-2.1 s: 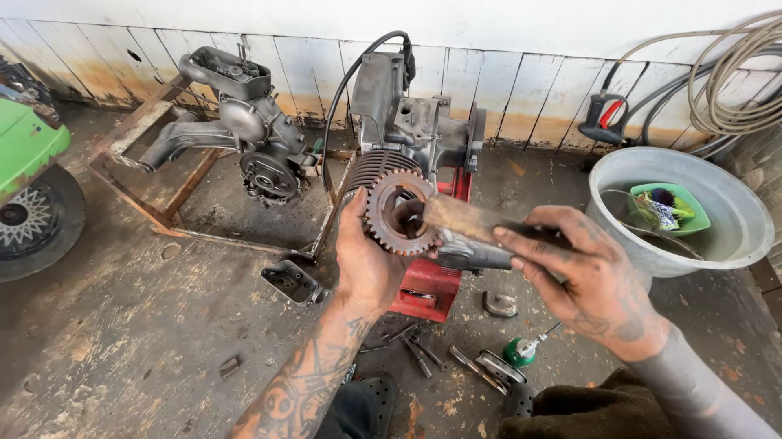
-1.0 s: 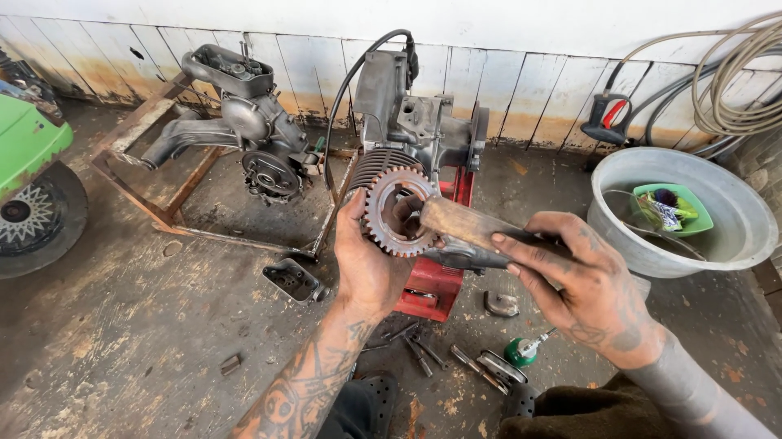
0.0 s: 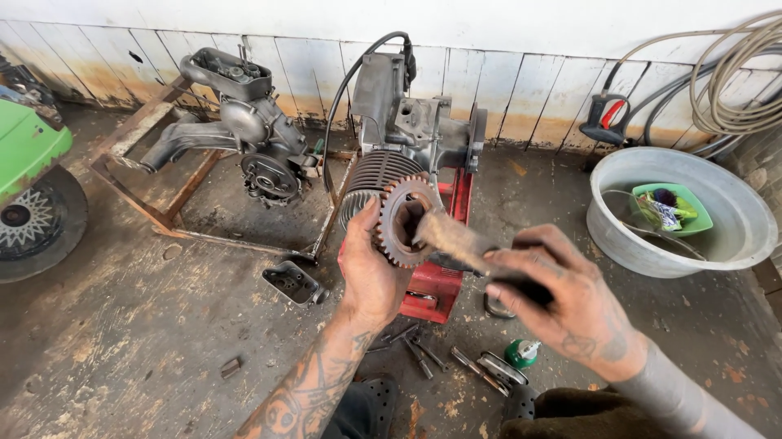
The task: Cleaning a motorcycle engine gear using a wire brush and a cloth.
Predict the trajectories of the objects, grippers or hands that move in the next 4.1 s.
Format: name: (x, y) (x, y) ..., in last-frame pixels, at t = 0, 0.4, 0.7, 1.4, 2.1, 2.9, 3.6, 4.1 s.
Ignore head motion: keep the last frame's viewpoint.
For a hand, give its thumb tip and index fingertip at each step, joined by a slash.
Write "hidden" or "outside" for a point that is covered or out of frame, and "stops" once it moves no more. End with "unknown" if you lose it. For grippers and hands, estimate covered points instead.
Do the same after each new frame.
wooden-handled wire brush: (481, 254) (473, 264) (472, 266) (481, 257) (484, 262) (482, 254) (482, 271) (490, 263)

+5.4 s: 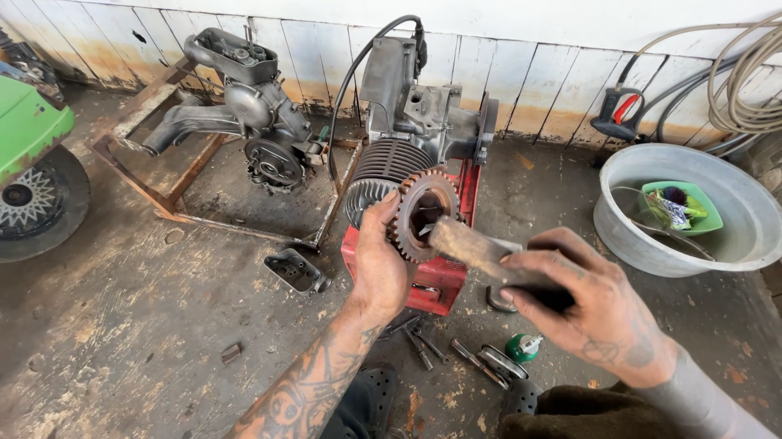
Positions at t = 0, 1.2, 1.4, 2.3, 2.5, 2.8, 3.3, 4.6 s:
right hand: (509, 302)/(510, 265) (502, 301)/(508, 267) (498, 307)/(499, 269) (503, 297)/(509, 264) (514, 281)/(516, 247) (517, 278)/(513, 246) (502, 301)/(500, 269) (496, 297)/(492, 271)

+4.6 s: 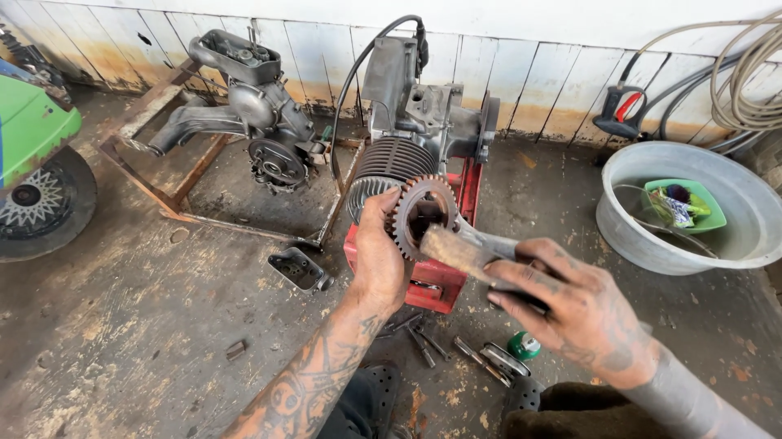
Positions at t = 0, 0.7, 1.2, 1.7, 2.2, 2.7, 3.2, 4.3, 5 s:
rusty toothed metal gear: (425, 217) (423, 217) (424, 219) (420, 217) (423, 219) (420, 215) (416, 212) (460, 239) (460, 241)
wooden-handled wire brush: (486, 266) (496, 256) (488, 269) (502, 248) (483, 270) (502, 249) (495, 263) (524, 232) (529, 234)
left hand: (383, 197)/(414, 194) (381, 195)/(422, 194) (381, 198)/(413, 195) (377, 196)/(417, 191) (381, 195)/(419, 193) (377, 194)/(418, 191) (371, 189)/(411, 186) (423, 210)/(458, 216) (440, 215)/(479, 210)
right hand: (497, 295)/(494, 270) (503, 293)/(505, 263) (496, 308)/(493, 272) (507, 285)/(507, 250) (494, 309)/(491, 276) (507, 287)/(509, 250) (504, 304)/(502, 268) (523, 268)/(533, 211) (529, 268)/(531, 209)

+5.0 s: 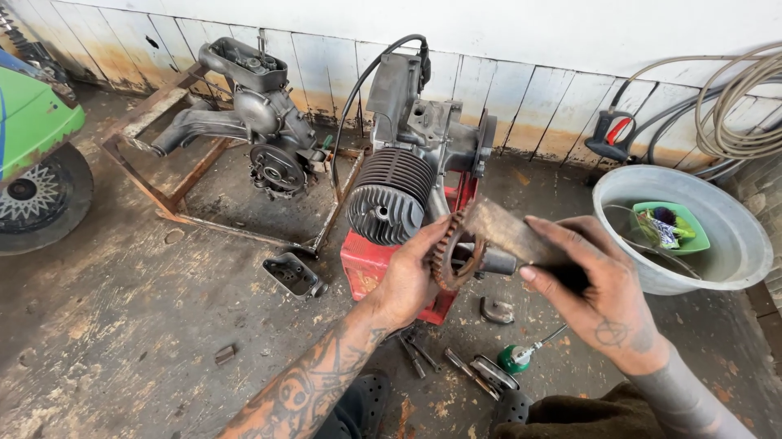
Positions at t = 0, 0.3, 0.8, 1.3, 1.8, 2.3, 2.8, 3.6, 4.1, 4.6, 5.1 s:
rusty toothed metal gear: (459, 249) (463, 252) (475, 233) (529, 273) (568, 416) (531, 416) (541, 407) (565, 433) (539, 421) (537, 416) (528, 408)
wooden-handled wire brush: (525, 244) (529, 234) (557, 199) (700, 207) (690, 385) (622, 418) outside outside outside (599, 410) (624, 434)
left hand: (441, 224)/(478, 220) (467, 247)/(484, 221) (486, 247)/(485, 207) (536, 289)/(539, 262) (566, 404)/(580, 405) outside/(544, 375) outside/(571, 378) outside/(584, 383) outside/(548, 366) outside/(538, 354) outside/(535, 358)
right hand: (525, 276)/(528, 220) (529, 265)/(534, 215) (547, 228)/(558, 180) (692, 245)/(731, 191) (682, 413)/(702, 359) outside/(626, 388) outside/(638, 422) outside outside (607, 438)/(614, 401) outside/(645, 423)

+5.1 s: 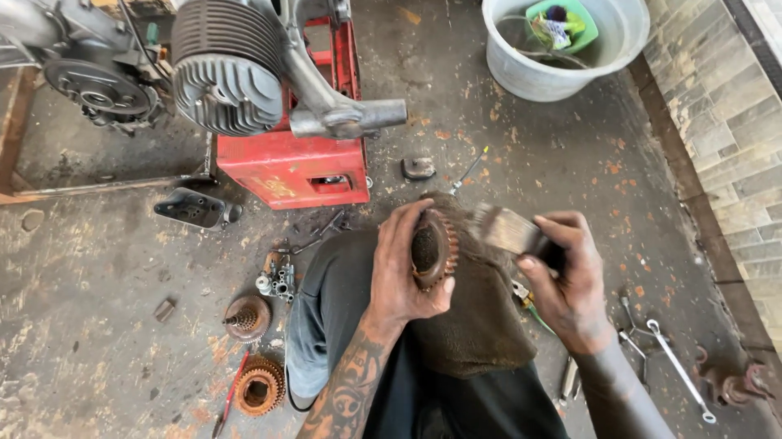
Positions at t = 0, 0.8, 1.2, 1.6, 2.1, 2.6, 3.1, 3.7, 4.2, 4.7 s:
rusty toothed metal gear: (433, 249) (425, 248) (411, 250) (408, 251) (413, 253) (415, 241) (399, 230) (397, 228) (405, 239) (394, 228)
wooden-handled wire brush: (519, 237) (479, 244) (558, 254) (595, 264) (595, 252) (489, 260) (465, 248) (480, 267) (479, 259) (512, 263)
left hand: (460, 289)/(431, 201) (452, 274)/(427, 204) (426, 281)/(418, 203) (420, 287)/(418, 209) (427, 282)/(422, 217) (431, 255)/(431, 211) (408, 237)/(416, 206) (399, 234)/(417, 206) (419, 250)/(420, 212) (378, 255)/(407, 208)
right hand: (517, 260)/(535, 220) (478, 269)/(495, 232) (568, 271)/(563, 253) (619, 286)/(584, 237) (553, 319)/(539, 300) (505, 324)/(504, 274) (485, 314)/(489, 265) (499, 330)/(497, 283) (506, 323)/(504, 275) (532, 335)/(537, 282)

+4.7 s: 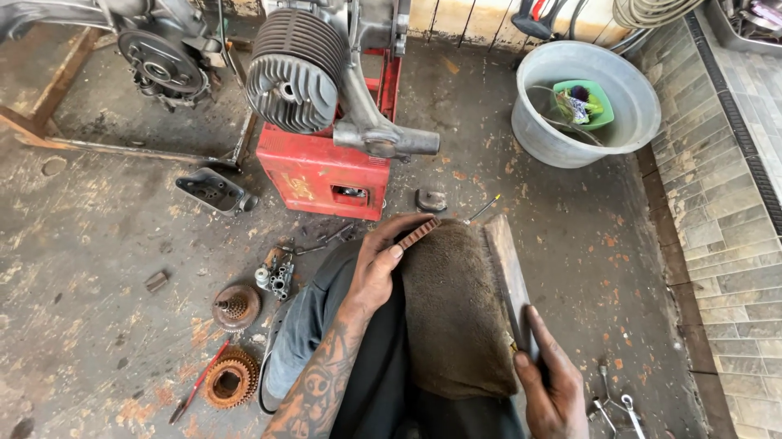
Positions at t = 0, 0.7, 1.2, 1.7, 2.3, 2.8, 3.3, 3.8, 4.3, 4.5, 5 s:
rusty toothed metal gear: (417, 234) (364, 237) (265, 280) (307, 230) (274, 267) (368, 256) (434, 247) (447, 242) stops
wooden-handled wire brush: (512, 293) (571, 300) (591, 310) (602, 314) (584, 247) (489, 209) (508, 218) (525, 220) (492, 234) stops
left hand: (399, 253)/(429, 220) (329, 235)/(369, 215) (260, 285)/(272, 242) (299, 231)/(311, 200) (291, 276)/(300, 236) (375, 247)/(384, 237) (437, 190)/(443, 212) (449, 185)/(450, 212) (446, 184)/(445, 207) stops
right hand: (519, 363)/(532, 316) (574, 372)/(591, 325) (595, 382)/(603, 333) (601, 383)/(614, 337) (551, 306)/(554, 263) (478, 263)/(460, 220) (472, 202)/(472, 210) (518, 196)/(517, 223) (493, 192)/(490, 219) (498, 196)/(489, 223) (510, 204)/(496, 224)

